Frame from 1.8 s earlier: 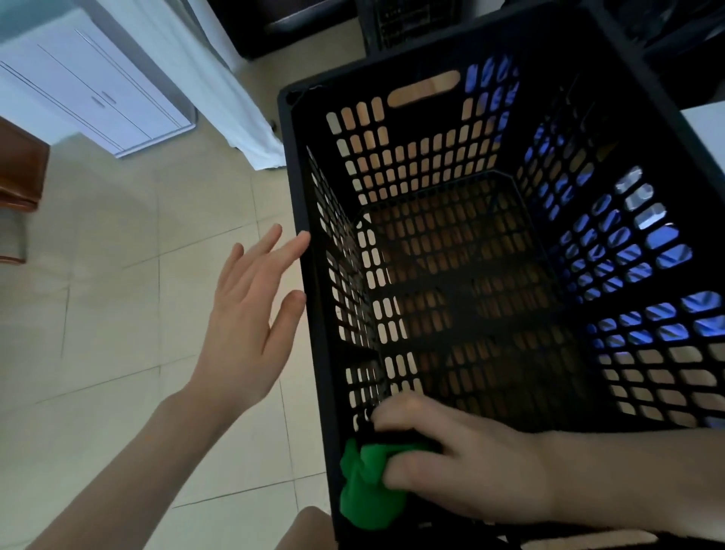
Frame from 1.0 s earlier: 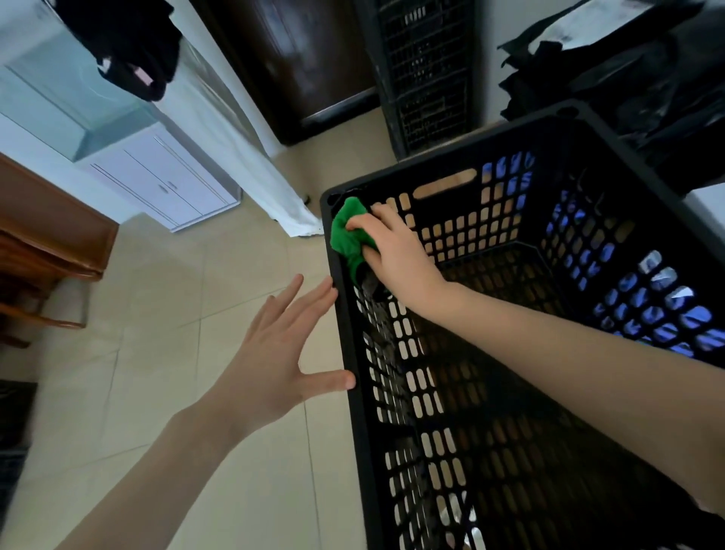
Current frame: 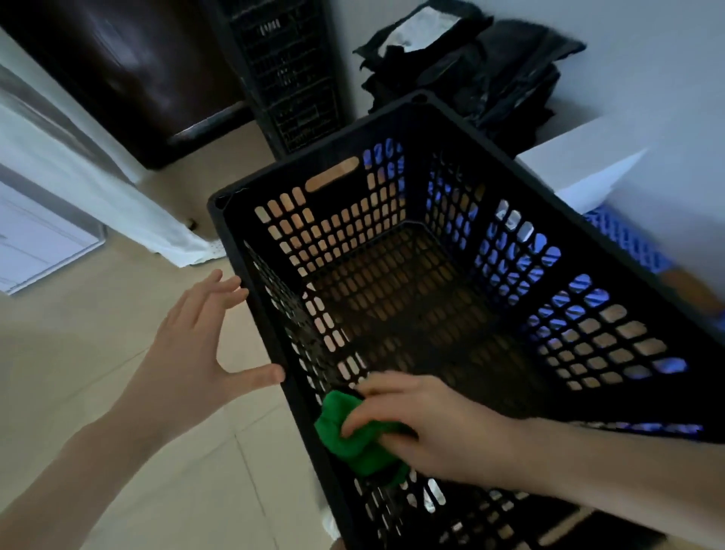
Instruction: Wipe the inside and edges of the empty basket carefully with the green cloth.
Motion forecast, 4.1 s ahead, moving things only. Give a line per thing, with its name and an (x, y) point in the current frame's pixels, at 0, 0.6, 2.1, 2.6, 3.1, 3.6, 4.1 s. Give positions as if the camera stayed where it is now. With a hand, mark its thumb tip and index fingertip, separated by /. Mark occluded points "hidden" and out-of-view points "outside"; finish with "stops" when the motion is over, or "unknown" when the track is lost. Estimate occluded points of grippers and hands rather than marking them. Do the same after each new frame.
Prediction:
green cloth with black trim: (356, 435) (341, 315) (423, 236) (414, 245) (413, 223) (342, 271) (403, 235)
left hand: (285, 369)/(248, 294) (303, 320)/(326, 270) (360, 182)/(388, 156) (357, 169)/(384, 152) (358, 176)/(376, 162) stops
right hand: (379, 425)/(339, 422) (357, 321)/(332, 290) (424, 259)/(443, 233) (416, 264)/(423, 240) (412, 249)/(420, 225) (338, 295)/(332, 278) (416, 256)/(414, 232)

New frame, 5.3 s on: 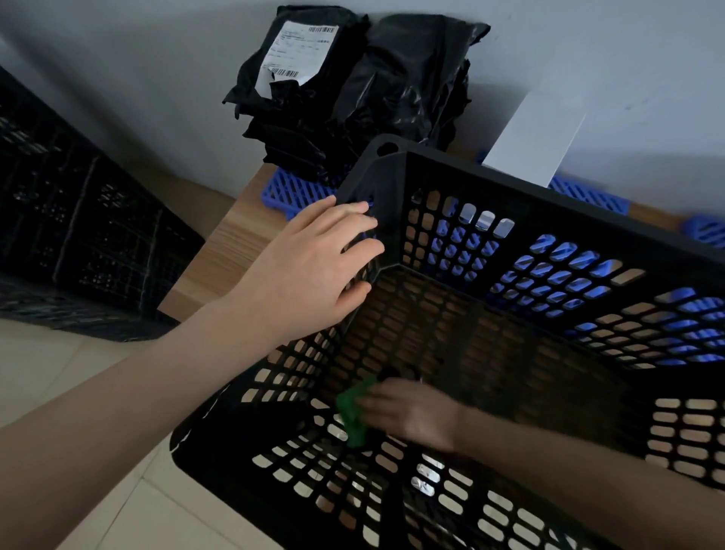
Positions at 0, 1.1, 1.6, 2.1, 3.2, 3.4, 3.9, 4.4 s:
green cloth with black trim: (357, 411) (433, 298) (386, 437) (416, 395) (485, 326) (461, 362) (482, 340) (428, 466)
left hand: (362, 278)/(371, 244) (358, 281)/(369, 249) (359, 283)/(369, 251) (357, 285)/(370, 249) (483, 340)/(514, 288) (472, 339)/(493, 297) (469, 340)/(481, 316) (466, 341)/(480, 315)
right hand: (385, 422)/(364, 415) (465, 328)/(447, 295) (417, 447)/(395, 435) (438, 421)/(419, 401) (517, 349)/(501, 321) (482, 401)/(468, 373) (515, 353)/(498, 333) (460, 492)/(438, 477)

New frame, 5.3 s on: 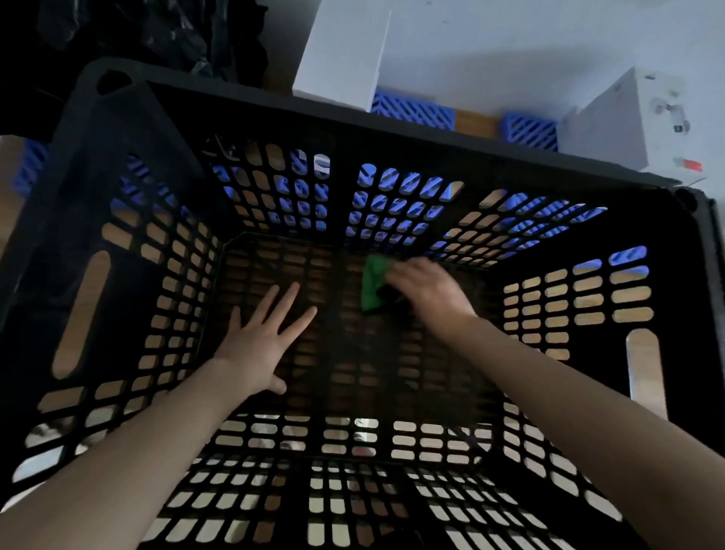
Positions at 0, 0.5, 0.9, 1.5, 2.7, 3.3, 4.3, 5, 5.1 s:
green cloth with black trim: (378, 284) (358, 425) (369, 320) (385, 282) (387, 336) (387, 416) (414, 284) (422, 283) (416, 304)
right hand: (411, 295)/(393, 278) (387, 422)/(373, 420) (399, 345)/(377, 329) (414, 303)/(398, 287) (419, 339)/(402, 323) (420, 420)/(397, 409) (440, 294)/(423, 273) (451, 295)/(436, 269) (442, 333)/(420, 309)

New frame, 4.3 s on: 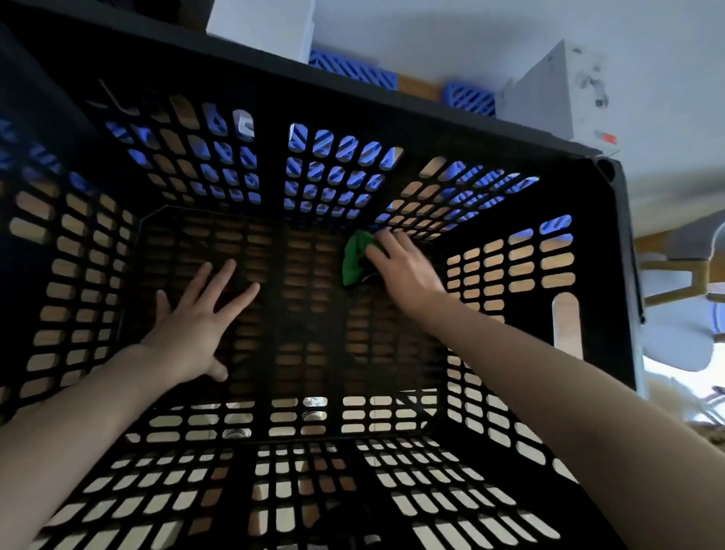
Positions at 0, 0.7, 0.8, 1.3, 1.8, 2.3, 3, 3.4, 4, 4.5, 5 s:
green cloth with black trim: (359, 259) (367, 257) (362, 278) (367, 292) (364, 415) (383, 282) (388, 346) (409, 267) (412, 267) (419, 392) (403, 426)
left hand: (223, 384)/(249, 279) (219, 386)/(250, 280) (221, 385)/(249, 279) (221, 386)/(248, 279) (218, 387)/(251, 280) (223, 387)/(251, 279) (221, 389)/(251, 280) (223, 387)/(249, 277) (224, 387)/(251, 278) (222, 383)/(254, 279) (230, 360)/(256, 278)
right hand: (385, 268)/(368, 246) (397, 268)/(381, 242) (388, 306)/(366, 284) (400, 290)/(373, 277) (405, 442)/(372, 431) (409, 278)/(389, 259) (411, 345)/(385, 332) (425, 289)/(418, 267) (431, 258)/(424, 238) (418, 391)/(418, 379) (408, 417)/(395, 406)

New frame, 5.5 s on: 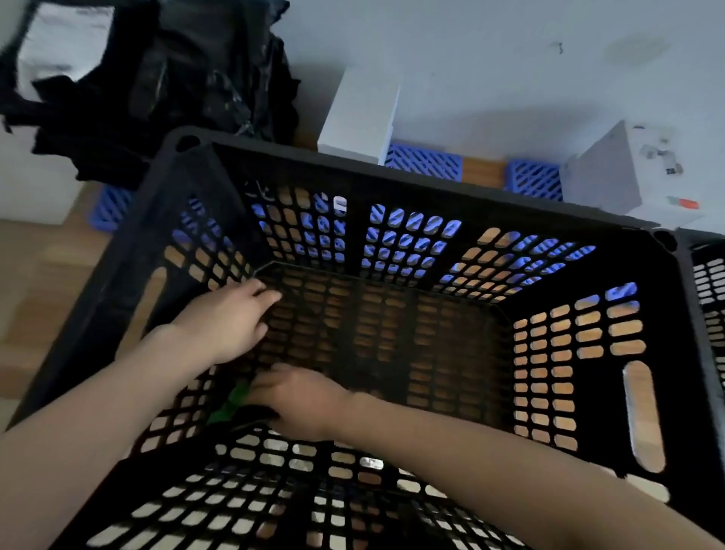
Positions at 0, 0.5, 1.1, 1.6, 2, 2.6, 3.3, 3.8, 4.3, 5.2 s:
green cloth with black trim: (236, 406) (293, 450) (509, 494) (273, 269) (243, 338) (265, 274) (393, 301) (479, 312) (474, 395) (354, 363)
left hand: (269, 321)/(282, 286) (264, 324)/(280, 293) (265, 328)/(273, 297) (219, 248)/(242, 193) (203, 231)/(229, 187) (201, 234)/(230, 196) (206, 235)/(229, 186) (214, 247)/(237, 195) (211, 236)/(230, 178) (217, 239)/(230, 203)
right hand: (274, 414)/(243, 393) (312, 455)/(302, 459) (502, 472)/(489, 462) (298, 289)/(282, 260) (251, 361)/(237, 353) (284, 281)/(269, 269) (413, 316)/(398, 297) (494, 332)/(490, 307) (482, 406)/(472, 397) (360, 373)/(356, 336)

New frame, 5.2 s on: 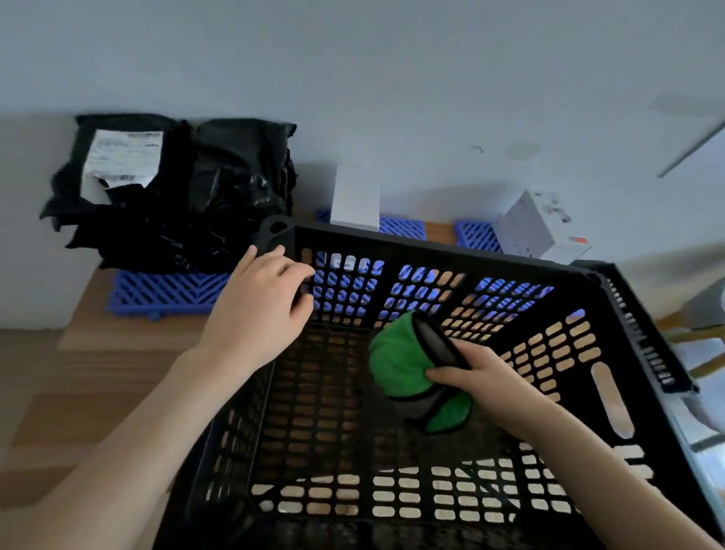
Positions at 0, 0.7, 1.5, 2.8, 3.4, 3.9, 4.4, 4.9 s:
green cloth with black trim: (417, 372) (265, 291) outside (128, 393) (140, 399) (131, 400) (124, 403) (129, 406)
left hand: (305, 294)/(309, 268) (173, 266)/(201, 281) outside (102, 430)/(98, 398) (90, 427)/(96, 412) (86, 422)/(76, 414) (99, 414)/(106, 378) (118, 420)/(125, 379)
right hand: (424, 378)/(413, 352) (286, 280)/(266, 247) (19, 268)/(14, 250) (152, 404)/(152, 391) (173, 409)/(185, 401) (139, 424)/(169, 398) (143, 413)/(158, 374) (137, 416)/(160, 376)

